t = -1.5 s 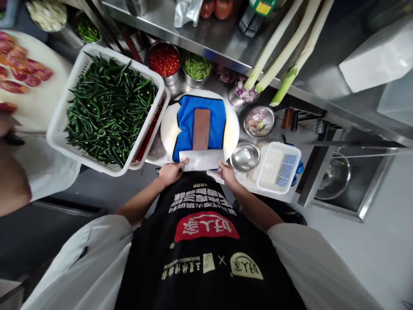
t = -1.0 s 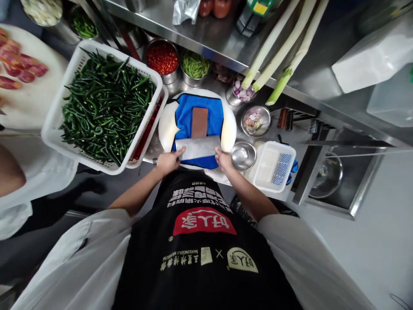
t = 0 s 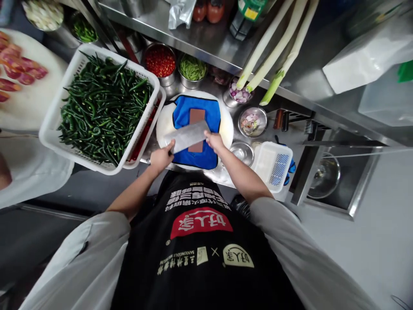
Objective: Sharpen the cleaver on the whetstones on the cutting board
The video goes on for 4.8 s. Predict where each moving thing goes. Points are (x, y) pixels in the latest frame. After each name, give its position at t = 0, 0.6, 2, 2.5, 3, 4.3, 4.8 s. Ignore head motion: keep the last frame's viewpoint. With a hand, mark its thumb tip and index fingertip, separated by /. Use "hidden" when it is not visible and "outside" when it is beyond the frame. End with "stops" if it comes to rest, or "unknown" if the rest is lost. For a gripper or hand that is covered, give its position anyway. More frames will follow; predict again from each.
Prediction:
steel cleaver with black handle: (186, 138) (186, 133) (194, 148) (194, 160) (192, 162) (186, 162) (186, 163)
left hand: (171, 157)/(172, 142) (171, 156)/(173, 142) (177, 158)/(183, 145) (177, 164)/(183, 151) (176, 166)/(182, 153) (171, 177)/(174, 163) (171, 172)/(175, 159)
right hand: (205, 133)/(209, 141) (206, 134)/(209, 143) (214, 147)/(217, 153) (213, 153)/(217, 160) (213, 153)/(217, 160) (206, 158)/(210, 165) (206, 152)/(209, 159)

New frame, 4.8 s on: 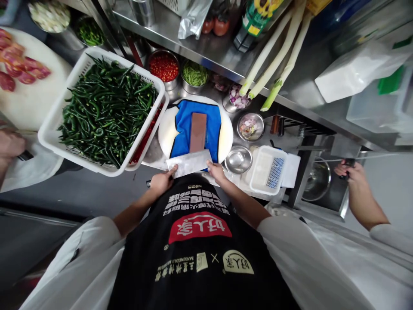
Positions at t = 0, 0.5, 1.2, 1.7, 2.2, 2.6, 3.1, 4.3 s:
steel cleaver with black handle: (187, 164) (188, 154) (194, 141) (196, 154) (194, 164) (193, 163) (191, 146) (190, 129)
left hand: (172, 174)/(175, 160) (172, 169)/(175, 156) (177, 155)/(183, 142) (178, 161)/(186, 149) (177, 169)/(184, 157) (172, 173)/(180, 162) (175, 156)/(181, 144) (175, 151)/(177, 136)
right hand: (207, 154)/(210, 160) (207, 150)/(210, 157) (214, 141)/(216, 148) (216, 153)/(217, 160) (212, 159)/(216, 166) (214, 162)/(221, 173) (208, 138)/(213, 146) (208, 134)/(212, 143)

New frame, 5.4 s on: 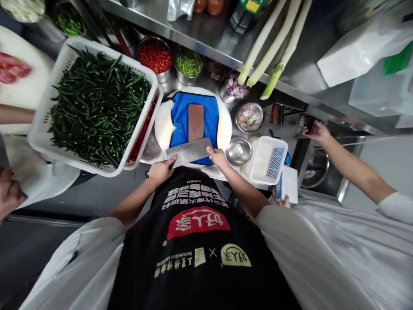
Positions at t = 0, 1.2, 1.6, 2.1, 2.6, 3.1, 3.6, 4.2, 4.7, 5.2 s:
steel cleaver with black handle: (187, 152) (201, 134) (204, 137) (206, 131) (204, 132) (203, 144) (217, 138) (222, 153) (229, 161) (233, 165)
left hand: (173, 171)/(175, 157) (191, 144)/(189, 130) (195, 148)/(194, 134) (196, 148)/(195, 135) (196, 149)/(195, 135) (194, 153)/(194, 141) (194, 137)/(192, 132) (215, 158)/(210, 152) (224, 165)/(218, 160) (227, 172)/(218, 170)
right hand: (206, 146)/(211, 157) (213, 150)/(212, 137) (216, 153)/(217, 141) (219, 151)/(218, 139) (219, 152)/(218, 140) (217, 155)/(215, 144) (226, 157)/(226, 162) (234, 173)/(232, 173) (241, 179)/(237, 176) (247, 181)/(242, 178)

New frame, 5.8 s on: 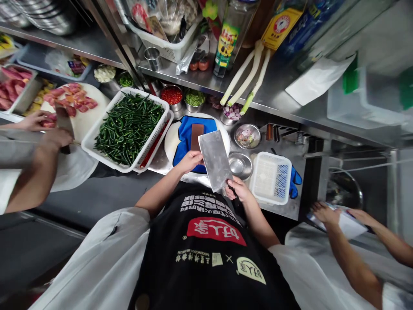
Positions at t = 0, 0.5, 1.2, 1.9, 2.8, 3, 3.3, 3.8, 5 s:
steel cleaver with black handle: (216, 163) (210, 155) (205, 146) (207, 163) (204, 168) (200, 138) (202, 161) (201, 147) (205, 160)
left hand: (202, 156)/(205, 160) (191, 149)/(193, 153) (195, 154)/(194, 143) (197, 171)/(197, 160) (192, 174)/(192, 164) (191, 154)/(188, 144) (190, 171)/(190, 161) (190, 159)/(190, 150) (193, 170)/(194, 161)
right hand: (228, 182)/(229, 184) (217, 175)/(220, 180) (216, 160)/(216, 148) (220, 176)/(219, 166) (219, 173)/(216, 164) (214, 155)/(212, 144) (216, 170)/(214, 161) (216, 159)/(214, 150) (218, 174)/(217, 165)

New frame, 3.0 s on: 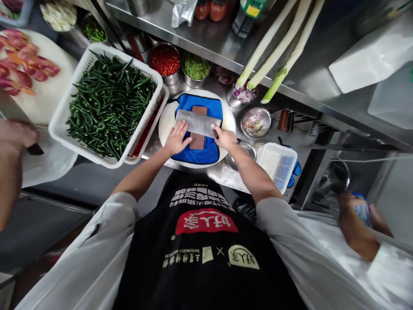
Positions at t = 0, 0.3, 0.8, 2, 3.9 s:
steel cleaver with black handle: (201, 125) (202, 152) (201, 135) (205, 150) (192, 154)
left hand: (190, 145)/(186, 131) (189, 164)/(189, 152) (189, 150)/(188, 138) (191, 163)/(193, 152) (177, 161)/(181, 148)
right hand: (216, 145)/(214, 132) (217, 162)/(215, 151) (217, 150)/(216, 138) (218, 166)/(218, 155) unknown

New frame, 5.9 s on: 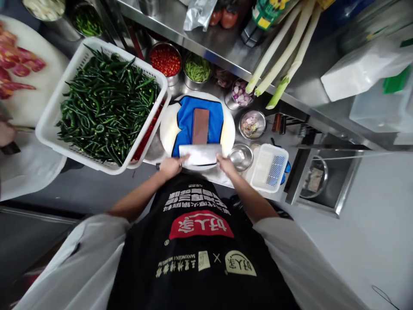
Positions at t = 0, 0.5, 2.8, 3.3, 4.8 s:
steel cleaver with black handle: (197, 155) (192, 159) (181, 143) (178, 154) (192, 154)
left hand: (181, 160)/(188, 148) (177, 166)/(182, 153) (168, 164)/(166, 149) (165, 173)/(164, 159) (177, 166)/(180, 153)

